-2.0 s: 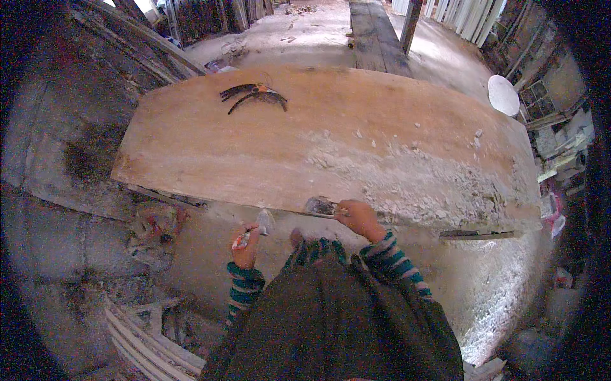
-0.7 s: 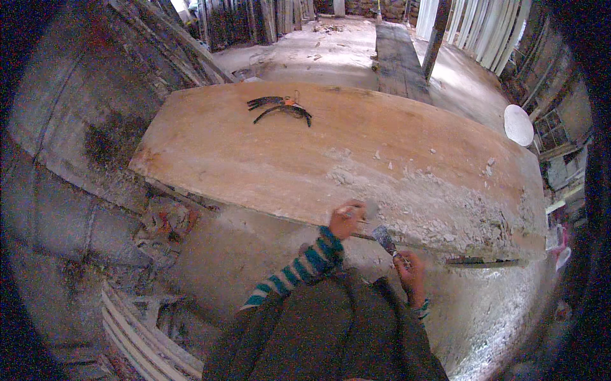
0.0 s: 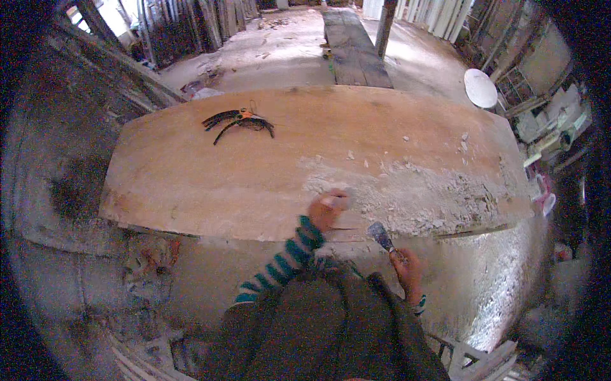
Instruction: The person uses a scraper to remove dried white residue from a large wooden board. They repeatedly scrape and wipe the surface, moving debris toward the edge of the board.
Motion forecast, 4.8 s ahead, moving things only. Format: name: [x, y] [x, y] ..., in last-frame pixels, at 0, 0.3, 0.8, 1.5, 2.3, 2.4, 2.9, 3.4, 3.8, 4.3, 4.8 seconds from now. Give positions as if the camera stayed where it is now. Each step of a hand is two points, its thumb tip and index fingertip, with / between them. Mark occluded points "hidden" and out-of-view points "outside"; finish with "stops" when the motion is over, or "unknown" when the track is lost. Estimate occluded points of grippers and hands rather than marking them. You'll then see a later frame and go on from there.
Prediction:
metal putty scraper: [387, 243] [374, 245] [375, 241] [349, 230] [343, 216] [337, 222] [328, 217] [317, 213] [339, 208] [341, 197] [344, 209]
small paintbrush with red and white handle: [337, 201] [281, 201] [305, 185] [258, 200] [257, 198] [258, 200] [263, 197] [263, 199] [263, 199] [262, 196] [256, 180]
left hand: [343, 206]/[344, 200] [282, 205]/[280, 199] [311, 184]/[312, 181] [262, 200]/[261, 197] [260, 197]/[261, 196] [262, 199]/[263, 198] [266, 197]/[267, 196] [267, 199]/[268, 197] [265, 196]/[266, 196] [264, 197]/[265, 195] [259, 180]/[260, 178]
right hand: [392, 257]/[397, 252] [380, 257]/[384, 253] [379, 254]/[385, 249] [354, 240]/[359, 242] [347, 222]/[352, 225] [340, 230]/[346, 234] [331, 229]/[338, 229] [321, 223]/[327, 223] [338, 216]/[346, 220] [344, 204]/[352, 205] [347, 216]/[352, 219]

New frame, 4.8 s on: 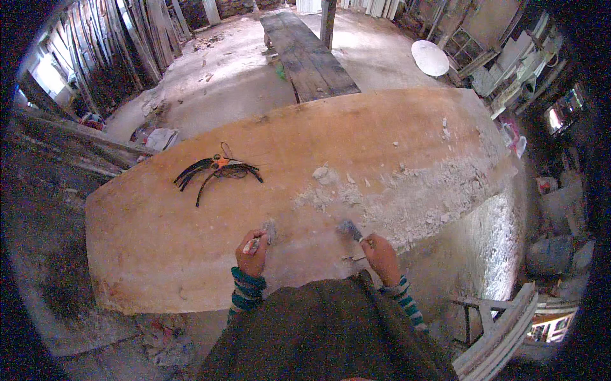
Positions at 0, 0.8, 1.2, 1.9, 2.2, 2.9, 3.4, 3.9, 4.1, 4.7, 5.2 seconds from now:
metal putty scraper: [356, 234] [337, 207] [347, 219] [319, 207] [333, 223] [329, 218] [347, 220] [389, 241] [373, 243] [389, 250] [429, 225]
small paintbrush with red and white handle: [262, 238] [253, 243] [254, 242] [262, 240] [255, 245] [259, 244] [286, 192] [314, 185] [290, 183] [288, 181] [397, 200]
left hand: [265, 237]/[265, 234] [255, 242]/[254, 239] [257, 242]/[256, 239] [266, 241]/[265, 237] [259, 244]/[257, 240] [264, 243]/[262, 239] [284, 196]/[286, 192] [319, 193]/[316, 188] [293, 188]/[290, 187] [295, 185]/[290, 183] [395, 201]/[393, 196]
right hand: [362, 241]/[366, 241] [342, 214]/[348, 214] [349, 223]/[354, 222] [324, 215]/[330, 214] [339, 231]/[345, 229] [336, 224]/[341, 222] [353, 230]/[359, 228] [395, 255]/[399, 252] [380, 255]/[385, 252] [396, 261]/[399, 259] [437, 235]/[437, 233]

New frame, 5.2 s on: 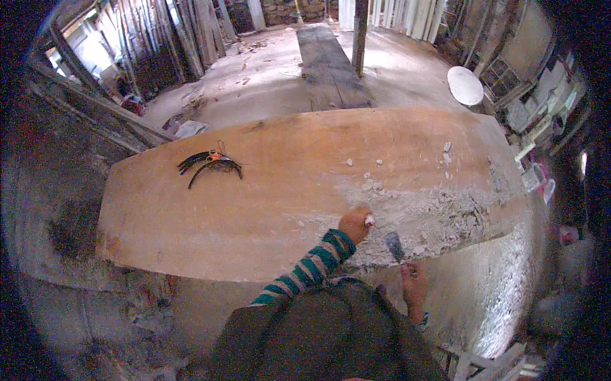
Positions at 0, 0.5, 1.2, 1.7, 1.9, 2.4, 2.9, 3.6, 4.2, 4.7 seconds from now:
metal putty scraper: [398, 253] [407, 237] [421, 237] [436, 238] [436, 242] [425, 240] [390, 233] [402, 227] [414, 247] [416, 244]
small paintbrush with red and white handle: [369, 220] [277, 218] [293, 235] [388, 225] [278, 219] [359, 215] [203, 212] [362, 196] [375, 194] [303, 154]
left hand: [367, 221]/[366, 215] [276, 220]/[271, 217] [303, 235]/[298, 231] [394, 225]/[395, 222] [289, 219]/[284, 212] [362, 221]/[359, 219] [204, 218]/[199, 209] [367, 197]/[367, 194] [373, 200]/[375, 196] [311, 157]/[306, 154]
right hand: [403, 266]/[406, 264] [419, 248]/[421, 245] [430, 250]/[432, 247] [442, 249]/[444, 245] [443, 253]/[445, 249] [433, 252]/[434, 248] [402, 246]/[404, 242] [409, 241]/[412, 238] [417, 259]/[421, 258] [421, 257]/[425, 256]

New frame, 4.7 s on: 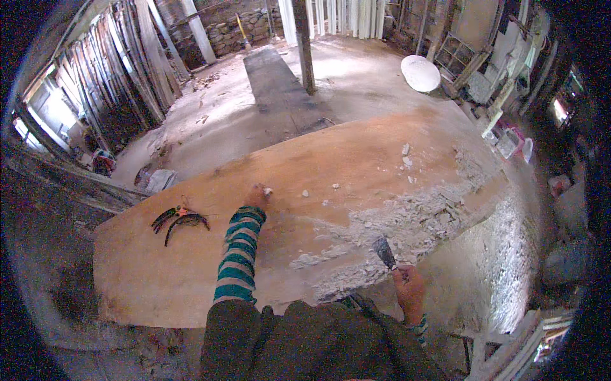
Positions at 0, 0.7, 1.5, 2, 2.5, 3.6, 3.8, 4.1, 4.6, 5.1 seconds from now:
metal putty scraper: [389, 259] [405, 257] [373, 269] [341, 279] [337, 274] [321, 291] [310, 284] [303, 298] [299, 296] [297, 268]
small paintbrush with red and white handle: [267, 191] [269, 205] [257, 262] [248, 278] [248, 284] stops
left hand: [275, 193]/[270, 191] [284, 205]/[279, 202] [259, 259]/[258, 256] [256, 276]/[252, 271] [250, 288]/[250, 280] [254, 293]/[252, 287] stops
right hand: [396, 272]/[401, 268] [414, 268]/[417, 265] [385, 280]/[387, 270] [347, 289]/[352, 286] [333, 284]/[338, 284] [318, 301]/[324, 301] [308, 296]/[315, 296] [303, 305]/[309, 305] [298, 305]/[306, 304] [298, 280]/[304, 279]

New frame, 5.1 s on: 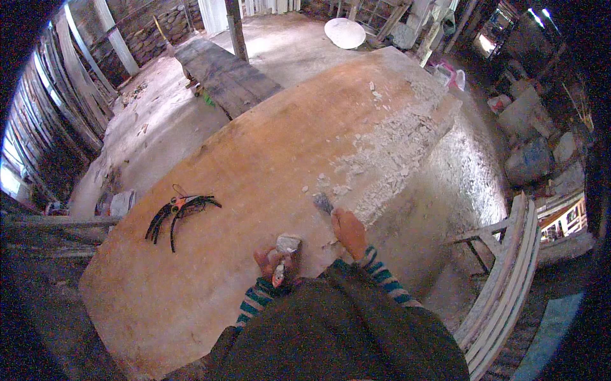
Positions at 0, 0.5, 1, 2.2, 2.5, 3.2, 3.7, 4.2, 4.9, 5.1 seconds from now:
metal putty scraper: [327, 208] [348, 212] [349, 190] [376, 220] [393, 226] [418, 189] [401, 188] [382, 231] [364, 247] [366, 230]
small paintbrush with red and white handle: [284, 255] [283, 256] [284, 252] [304, 246] [319, 242] [374, 171] [315, 244] [299, 243] [338, 247] [346, 247]
left hand: [288, 261]/[284, 256] [286, 260]/[280, 254] [288, 254]/[282, 248] [308, 243]/[305, 235] [322, 238]/[319, 232] [380, 171]/[378, 168] [321, 241]/[318, 239] [303, 241]/[301, 236] [342, 247]/[345, 237] [341, 255]/[349, 242]
right hand: [335, 219]/[338, 217] [354, 220]/[356, 219] [356, 200]/[359, 201] [386, 228]/[387, 225] [397, 241]/[398, 237] [425, 201]/[424, 197] [412, 204]/[410, 191] [387, 246]/[390, 236] [362, 261]/[368, 252] [363, 246]/[369, 237]

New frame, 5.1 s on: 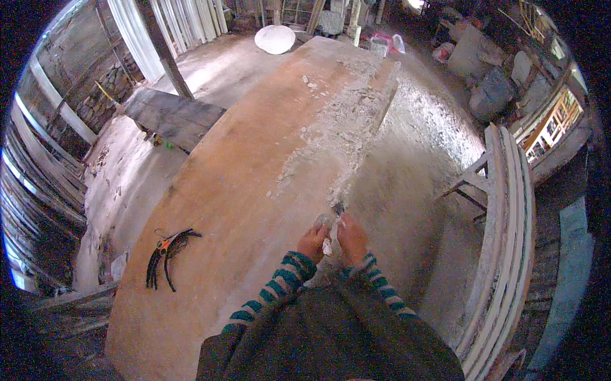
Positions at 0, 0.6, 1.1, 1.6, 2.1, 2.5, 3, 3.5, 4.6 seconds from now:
metal putty scraper: [339, 211] [340, 170] [347, 202] [349, 156] [338, 172] [361, 197] [365, 176] [346, 171] [344, 147]
small paintbrush with red and white handle: [326, 234] [320, 238] [319, 239] [314, 236] [313, 235] [312, 243] [301, 242] stops
left hand: [325, 243]/[326, 228] [322, 239]/[323, 224] [321, 242]/[322, 226] [321, 235]/[317, 223] [319, 233]/[316, 226] [320, 236]/[315, 227] [305, 238]/[299, 236] stops
right hand: [341, 227]/[344, 218] [345, 181]/[348, 174] [350, 214]/[353, 205] [353, 162]/[355, 160] [342, 185]/[345, 178] [362, 211]/[364, 202] [371, 189]/[369, 182] [358, 180]/[355, 175] [349, 150]/[349, 149]

